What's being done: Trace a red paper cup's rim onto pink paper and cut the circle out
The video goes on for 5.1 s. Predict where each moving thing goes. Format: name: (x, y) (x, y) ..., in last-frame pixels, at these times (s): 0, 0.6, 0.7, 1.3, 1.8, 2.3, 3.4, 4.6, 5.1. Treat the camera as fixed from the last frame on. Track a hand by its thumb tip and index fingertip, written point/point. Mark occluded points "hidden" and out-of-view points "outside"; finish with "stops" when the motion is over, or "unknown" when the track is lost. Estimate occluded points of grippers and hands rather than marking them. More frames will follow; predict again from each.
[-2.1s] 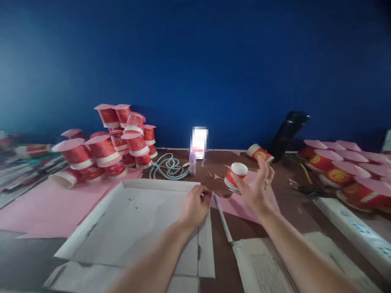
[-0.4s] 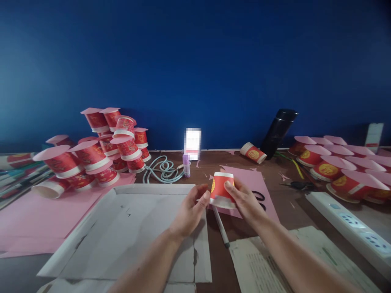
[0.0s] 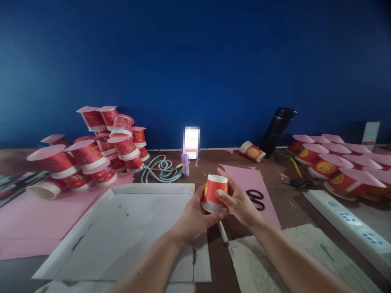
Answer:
red paper cup: (216, 193) (191, 176) (191, 177) (197, 178) (213, 190) (216, 193) (226, 188) (236, 199) (236, 198)
white pen with lavender cap: (221, 226) (221, 226) (219, 220) (228, 197) (238, 206) (239, 206) (234, 162) (207, 181) (200, 180)
left hand: (227, 211)/(217, 185) (202, 186)/(193, 173) (203, 187)/(193, 173) (207, 191)/(196, 174) (220, 210)/(206, 176) unknown
right hand: (218, 187)/(219, 169) (213, 199)/(217, 195) (209, 208)/(212, 196) (220, 194)/(220, 192) (224, 181)/(221, 187) (223, 184)/(225, 189) (222, 160)/(221, 162) (203, 171)/(201, 167) (201, 167)/(202, 160)

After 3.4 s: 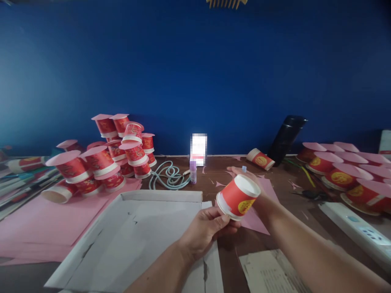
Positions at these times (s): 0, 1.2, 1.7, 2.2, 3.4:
red paper cup: (238, 198) (250, 210) (249, 210) (247, 206) (231, 192)
white pen with lavender cap: (244, 171) (215, 189) (208, 187) stops
left hand: (231, 215)/(236, 216) (233, 226)/(242, 229) (231, 226)/(241, 229) (229, 220)/(239, 226) (217, 205)/(225, 209)
right hand: (231, 168)/(230, 170) (211, 178)/(209, 174) (209, 174)/(209, 167) (207, 147)/(207, 150) (201, 141)/(191, 146)

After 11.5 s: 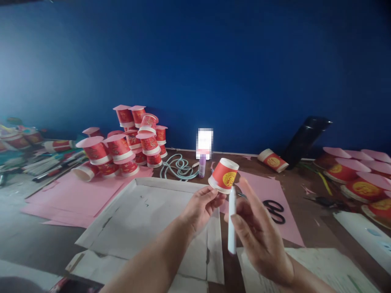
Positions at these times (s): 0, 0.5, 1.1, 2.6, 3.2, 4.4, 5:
red paper cup: (224, 175) (217, 172) (221, 176) (230, 185) (234, 186) (218, 178) (218, 177)
white marker with dark end: (232, 220) (252, 190) (265, 199) (248, 196) (250, 196) (250, 204) (255, 201)
left hand: (218, 189)/(221, 190) (217, 187)/(219, 186) (222, 190)/(226, 191) (236, 203)/(239, 196) (233, 201)/(235, 193) (218, 192)/(219, 193) (219, 193)/(220, 193)
right hand: (236, 217)/(241, 184) (255, 193)/(254, 174) (252, 188)/(249, 181) (232, 192)/(238, 183) (234, 189)/(236, 185) (235, 200)/(233, 190) (239, 195)/(236, 189)

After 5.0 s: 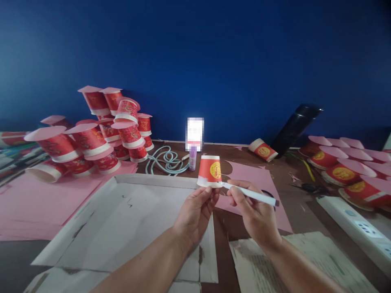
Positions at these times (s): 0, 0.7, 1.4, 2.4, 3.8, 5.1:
white marker with dark end: (250, 195) (245, 201) (247, 202) (246, 204) (248, 204) (253, 206)
right hand: (233, 189)/(230, 183) (228, 197)/(224, 188) (229, 197)/(226, 188) (228, 198)/(225, 190) (229, 198)/(225, 189) (233, 198)/(229, 186)

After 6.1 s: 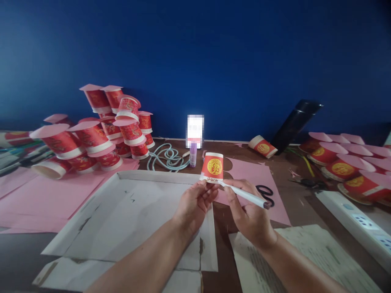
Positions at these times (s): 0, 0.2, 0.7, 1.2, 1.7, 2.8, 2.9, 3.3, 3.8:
red paper cup: (213, 168) (212, 168) (213, 168) (213, 168) (211, 166) (223, 150) (223, 151) (226, 151) (219, 150)
white marker with dark end: (244, 195) (243, 196) (244, 197) (243, 197) (246, 185) (247, 168) (249, 168) (251, 171) (247, 168)
left hand: (206, 182)/(209, 181) (206, 182)/(209, 182) (206, 181)/(210, 181) (206, 182)/(209, 182) (205, 179)/(207, 179) (214, 162)/(217, 162) (214, 162)/(216, 163) (220, 164)/(222, 162) (217, 163)/(219, 162)
right hand: (227, 191)/(224, 183) (226, 192)/(223, 185) (227, 193)/(223, 185) (226, 193)/(222, 185) (235, 178)/(236, 167) (234, 158)/(233, 159) (234, 159)/(234, 159) (232, 163)/(236, 162) (235, 160)/(235, 158)

